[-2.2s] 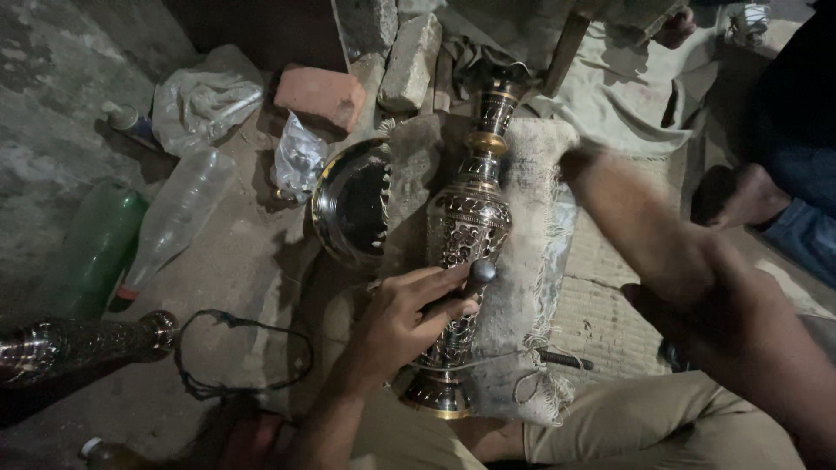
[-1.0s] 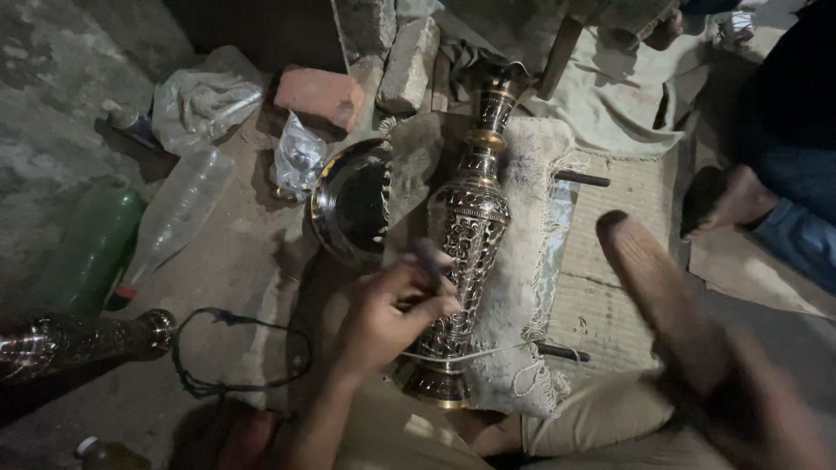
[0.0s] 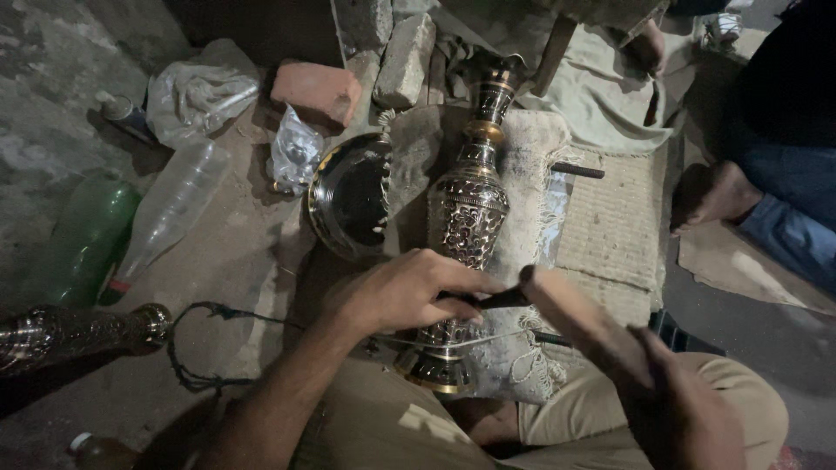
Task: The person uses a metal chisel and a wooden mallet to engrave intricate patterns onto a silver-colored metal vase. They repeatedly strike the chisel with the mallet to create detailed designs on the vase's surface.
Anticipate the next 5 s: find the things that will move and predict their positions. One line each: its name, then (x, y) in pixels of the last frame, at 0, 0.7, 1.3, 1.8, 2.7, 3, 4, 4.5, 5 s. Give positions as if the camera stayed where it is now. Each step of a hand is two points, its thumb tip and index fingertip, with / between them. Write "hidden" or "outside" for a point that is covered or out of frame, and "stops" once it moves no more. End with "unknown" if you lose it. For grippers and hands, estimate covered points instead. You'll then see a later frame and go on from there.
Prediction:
dark metal chisel: (498, 300) (500, 292) (480, 294) (469, 296) (532, 308) (563, 301) (559, 297) stops
wooden mallet stick: (592, 330) (663, 333) (642, 356) (588, 345) (612, 353) (650, 337) (648, 348) (681, 358) (693, 359)
left hand: (478, 326)/(503, 288) (471, 309)/(503, 281) (453, 312)/(481, 285) (434, 307)/(471, 282) (507, 330)/(534, 289) (539, 327)/(563, 286) (540, 322)/(561, 284) (534, 321)/(559, 287) (531, 317)/(555, 285)
right hand: (624, 388)/(651, 343) (632, 360)/(650, 328) (607, 391)/(627, 341) (621, 368)/(633, 343) (607, 418)/(638, 370) (650, 393)/(673, 350) (638, 385)/(661, 354) (651, 398)/(675, 348) (656, 391)/(682, 344)

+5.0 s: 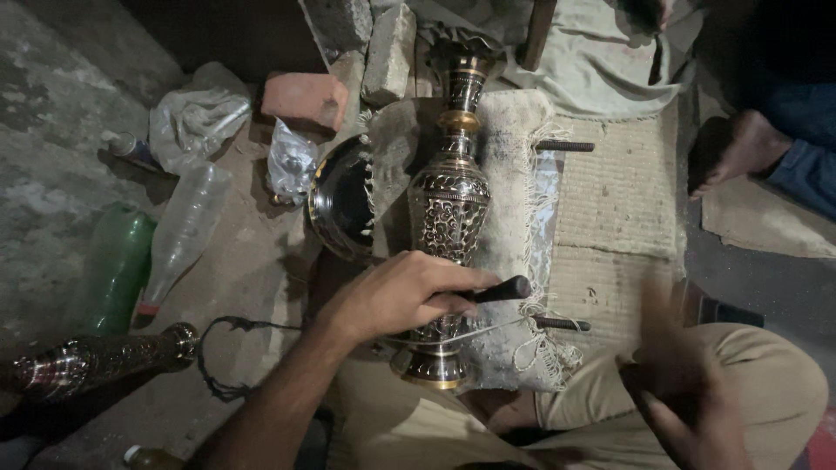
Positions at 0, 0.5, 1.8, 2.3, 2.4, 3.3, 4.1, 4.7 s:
dark metal chisel: (498, 291) (513, 292) (445, 285) (442, 276) (441, 277) (424, 278) (429, 277) (450, 274)
wooden mallet stick: (664, 339) (667, 364) (517, 317) (603, 320) (571, 314) (555, 320) (627, 337) (633, 339)
left hand: (474, 315)/(497, 279) (485, 317)/(508, 281) (420, 304)/(451, 275) (418, 292)/(448, 268) (410, 292)/(445, 269) (395, 294)/(427, 270) (402, 288)/(430, 271) (423, 291)/(454, 266)
right hand: (627, 376)/(652, 325) (624, 375)/(648, 337) (519, 369)/(547, 314) (569, 366)/(595, 318) (558, 368)/(590, 318) (546, 360)/(575, 311) (570, 370)/(598, 328) (615, 383)/(632, 343)

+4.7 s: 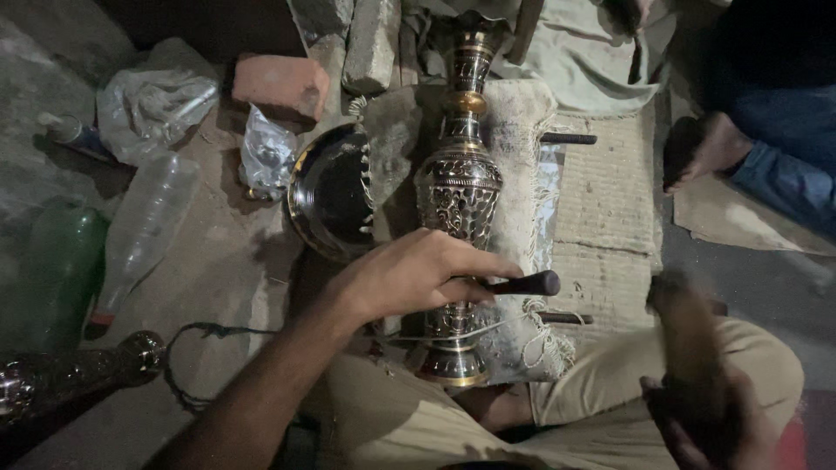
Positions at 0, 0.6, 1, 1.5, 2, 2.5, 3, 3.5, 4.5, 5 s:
dark metal chisel: (521, 285) (543, 288) (427, 277) (412, 280) (404, 276) (396, 272) (398, 273) (403, 276) (441, 244) (516, 241)
wooden mallet stick: (691, 346) (648, 333) (584, 275) (489, 233) (476, 253) (455, 228) (479, 235) (498, 233) (633, 286) (723, 286)
left hand: (488, 305)/(526, 276) (498, 300)/(545, 279) (460, 293)/(441, 277) (442, 293)/(434, 284) (425, 286)/(414, 271) (418, 280)/(410, 276) (422, 282)/(414, 274) (424, 285)/(419, 280) (454, 280)/(443, 227) (494, 270)/(517, 226)
right hand: (675, 393)/(688, 350) (663, 398)/(699, 355) (637, 330)/(638, 273) (612, 257)/(586, 187) (589, 262)/(549, 190) (574, 241)/(543, 186) (581, 232)/(549, 192) (599, 236)/(575, 196) (637, 391)/(657, 321) (633, 324)/(668, 306)

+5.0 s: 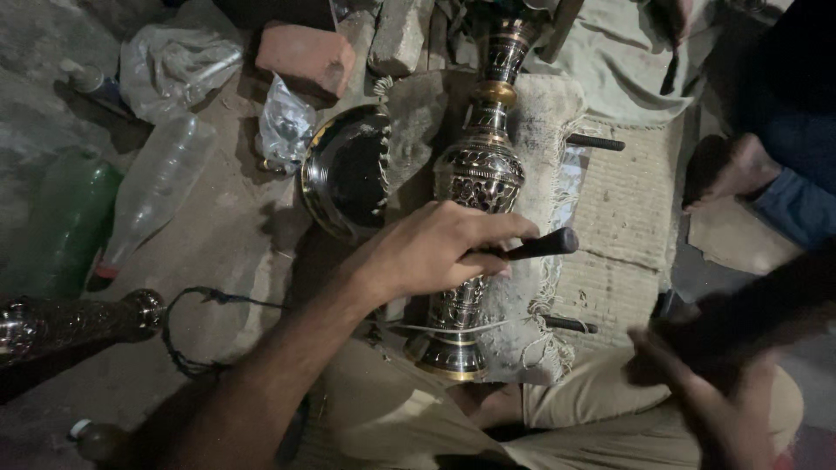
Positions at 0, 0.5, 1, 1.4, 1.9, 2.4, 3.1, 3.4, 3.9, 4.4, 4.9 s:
dark metal chisel: (538, 247) (537, 250) (528, 250) (526, 248) (517, 249) (516, 246) (540, 247) (430, 237) (413, 248) (398, 242) (410, 238)
wooden mallet stick: (745, 317) (657, 265) (628, 278) (633, 278) (655, 297) (731, 288) (647, 273) (639, 245) (509, 180) (479, 194) (499, 197)
left hand: (512, 274)/(542, 231) (502, 282)/(530, 239) (502, 279)/(533, 236) (489, 274)/(520, 238) (484, 273)/(524, 236) (484, 269)/(521, 234) (507, 275)/(536, 235) (461, 257)/(443, 231) (440, 261)/(431, 251) (424, 264)/(415, 244) (435, 254)/(425, 242)
right hand: (644, 343)/(683, 330) (643, 326)/(680, 288) (638, 325)/(678, 287) (676, 307)/(673, 301) (645, 345)/(680, 303) (653, 344)/(668, 307) (680, 334)/(716, 292) (658, 327)/(702, 255) (639, 216)/(615, 129) (609, 216)/(574, 134) (619, 192)/(576, 121)

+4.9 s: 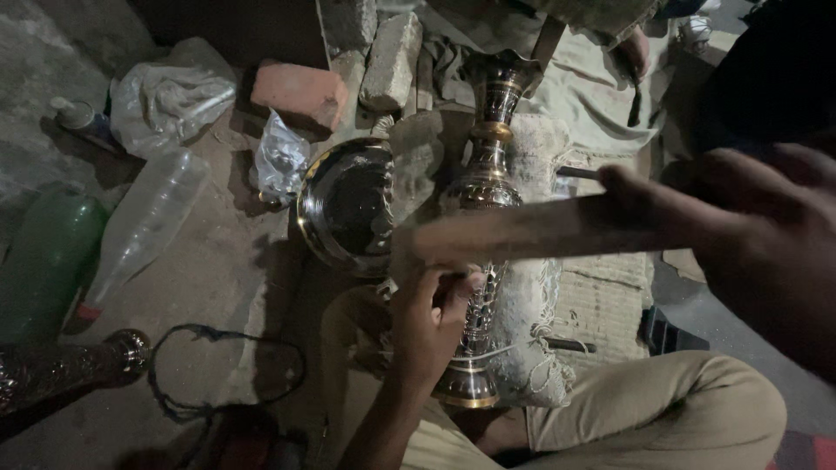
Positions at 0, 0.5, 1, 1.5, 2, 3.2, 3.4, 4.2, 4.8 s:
dark metal chisel: (455, 268) (454, 258) (451, 257) (459, 262) (457, 272) (535, 261) (537, 256) (498, 233) (554, 264)
wooden mallet stick: (549, 228) (553, 189) (563, 211) (580, 223) (616, 245) (632, 227) (632, 224) (638, 229) (647, 332)
left hand: (480, 282)/(469, 271) (474, 282)/(467, 260) (473, 279)/(466, 264) (481, 283)/(473, 271) (489, 287)/(471, 271) (548, 277)/(537, 253) (547, 277)/(539, 245) (519, 260)/(509, 233) (526, 281)/(556, 258)
right hand: (659, 222)/(620, 163) (658, 221)/(631, 163) (668, 202)/(636, 158) (681, 211)/(651, 161) (750, 243)/(705, 185) (748, 255)/(734, 177) (755, 255)/(737, 178) (785, 259)/(759, 204) (599, 397)/(607, 342)

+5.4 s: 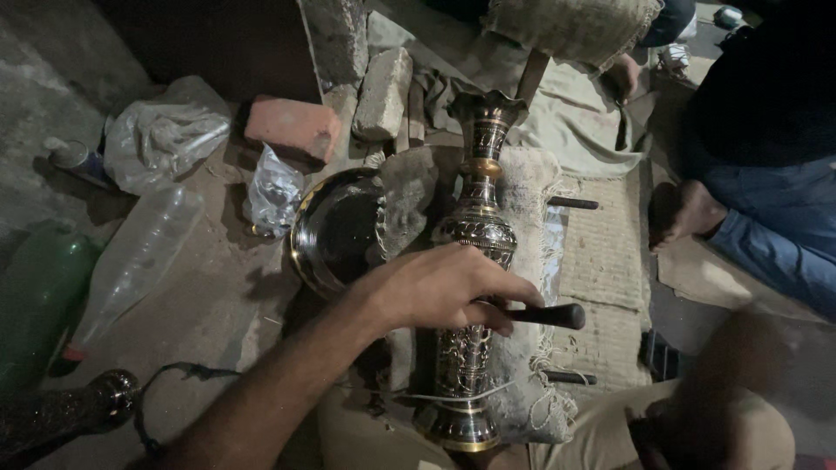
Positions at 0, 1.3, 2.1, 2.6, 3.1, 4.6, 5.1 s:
dark metal chisel: (543, 316) (529, 313) (507, 314) (513, 318) (602, 301) (606, 292) (598, 297)
wooden mallet stick: (725, 372) (723, 387) (740, 417) (636, 378) (673, 383) (670, 341) (755, 362)
left hand: (507, 334)/(537, 312) (490, 330)/(524, 313) (472, 329)/(505, 312) (484, 328)/(512, 313) (577, 325)/(606, 297) (567, 309)/(607, 287) (553, 303)/(600, 288)
right hand: (628, 404)/(659, 353) (617, 398)/(654, 349) (615, 405)/(652, 354) (635, 415)/(667, 361) outside/(647, 399) (675, 399)/(709, 354) (670, 405)/(698, 359)

